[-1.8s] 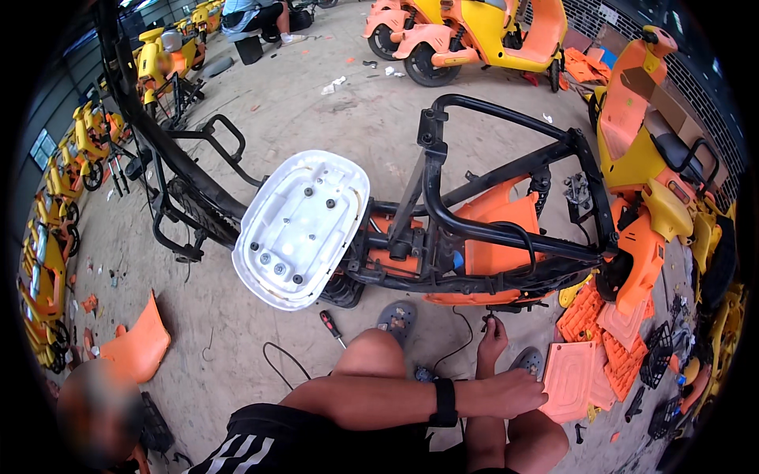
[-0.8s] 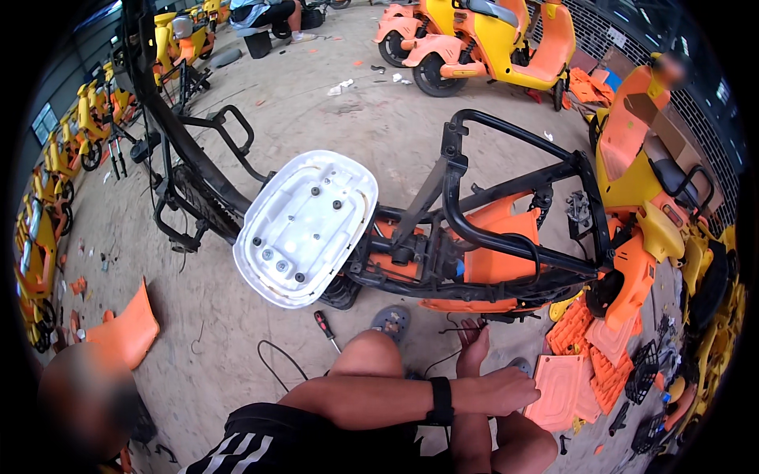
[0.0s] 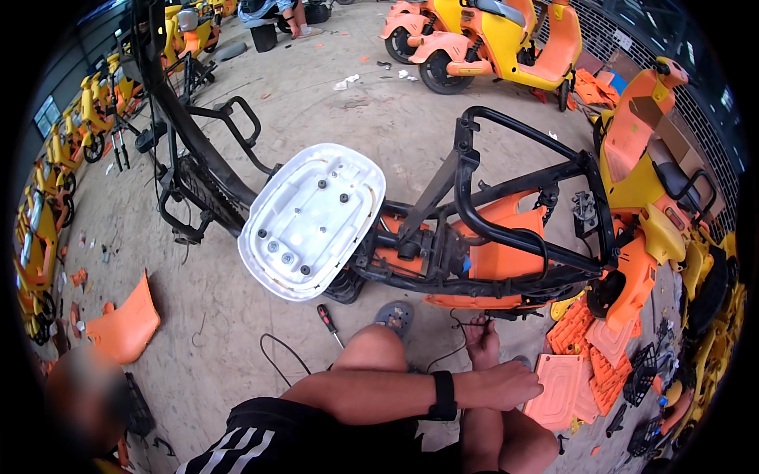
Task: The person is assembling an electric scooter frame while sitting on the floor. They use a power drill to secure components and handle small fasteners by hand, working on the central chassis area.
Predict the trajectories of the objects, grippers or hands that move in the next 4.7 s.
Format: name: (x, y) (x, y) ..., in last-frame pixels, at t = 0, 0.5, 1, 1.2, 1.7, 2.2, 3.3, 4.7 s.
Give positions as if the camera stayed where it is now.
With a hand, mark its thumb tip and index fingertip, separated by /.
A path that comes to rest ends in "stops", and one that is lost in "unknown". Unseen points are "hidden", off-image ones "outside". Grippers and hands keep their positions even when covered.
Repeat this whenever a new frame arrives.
dark metal ratchet wrench: (471, 325) (470, 327) (487, 329) (483, 328) (479, 329) (473, 336) (470, 333) (466, 324)

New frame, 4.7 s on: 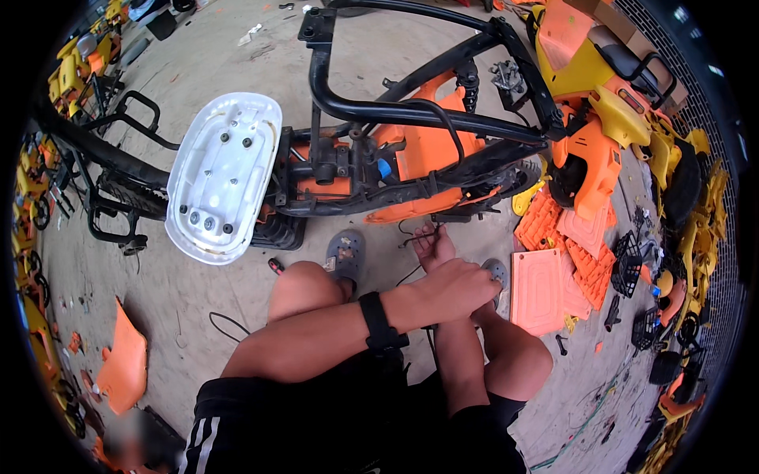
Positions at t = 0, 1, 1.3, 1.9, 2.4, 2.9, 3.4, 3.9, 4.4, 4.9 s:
dark metal ratchet wrench: (420, 237) (421, 256) hidden hidden hidden hidden hidden (421, 229) (425, 230) (428, 231)
left hand: (475, 298)/(481, 291) (421, 205)/(422, 194) (425, 212)/(431, 198) (462, 250)/(457, 244) (462, 254)/(458, 250) (462, 254)/(467, 246) (453, 244)/(458, 235) (439, 239)/(442, 229) (438, 239)/(436, 231) (431, 237)/(431, 228)
right hand: (446, 224)/(429, 224) (443, 228)/(426, 229) (448, 234)/(438, 235) (453, 235)/(445, 230) (439, 235)/(431, 226) (428, 235)/(418, 228) (436, 229)/(411, 226) (439, 223)/(416, 219) (445, 225)/(421, 212) (442, 224)/(422, 218)

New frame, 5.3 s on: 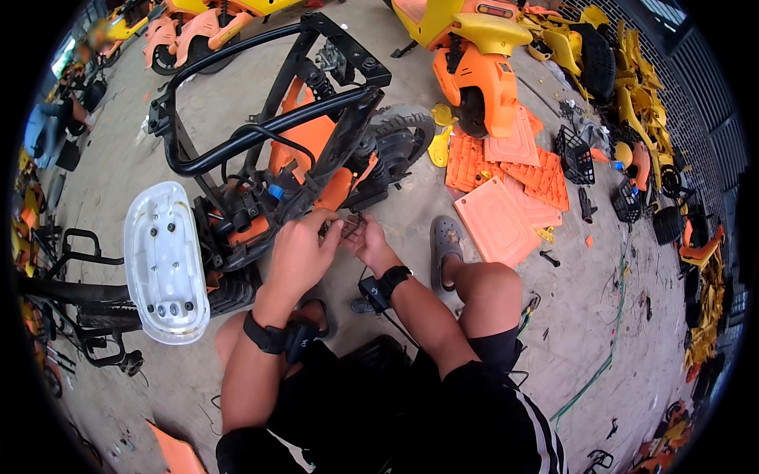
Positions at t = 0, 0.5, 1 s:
dark metal ratchet wrench: (352, 230) (357, 246) hidden
left hand: (335, 225)/(331, 220) (356, 219)/(352, 214) (387, 256)/(381, 235)
right hand: (362, 212)/(347, 216) (354, 210)/(351, 219) (377, 225)/(373, 225)

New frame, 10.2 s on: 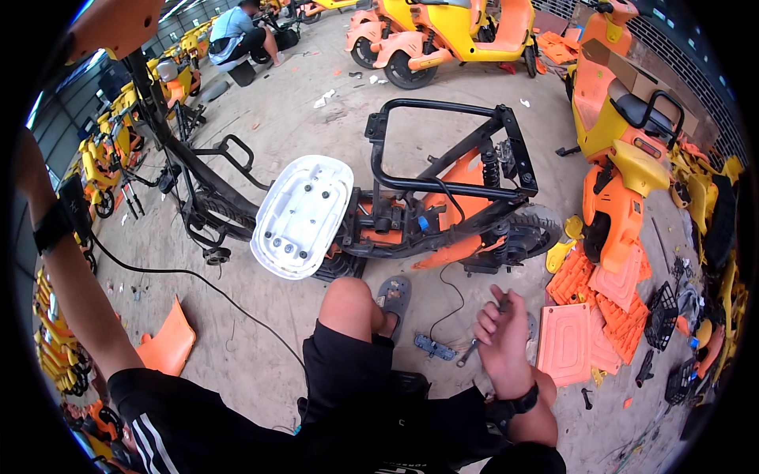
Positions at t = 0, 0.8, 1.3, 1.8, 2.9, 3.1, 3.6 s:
dark metal ratchet wrench: (484, 329) (458, 335) (468, 319) (463, 315) (416, 293) (392, 315) (296, 286)
black plastic crate stool: (409, 386) (409, 386) (409, 386) (409, 386) (349, 395) (342, 397) (324, 409)
right hand: (511, 289)/(494, 288) (466, 317)/(460, 301) (481, 300)/(475, 288) (478, 307)/(484, 294) (347, 394)/(374, 402) (337, 394)/(358, 399) (438, 297)/(448, 290)

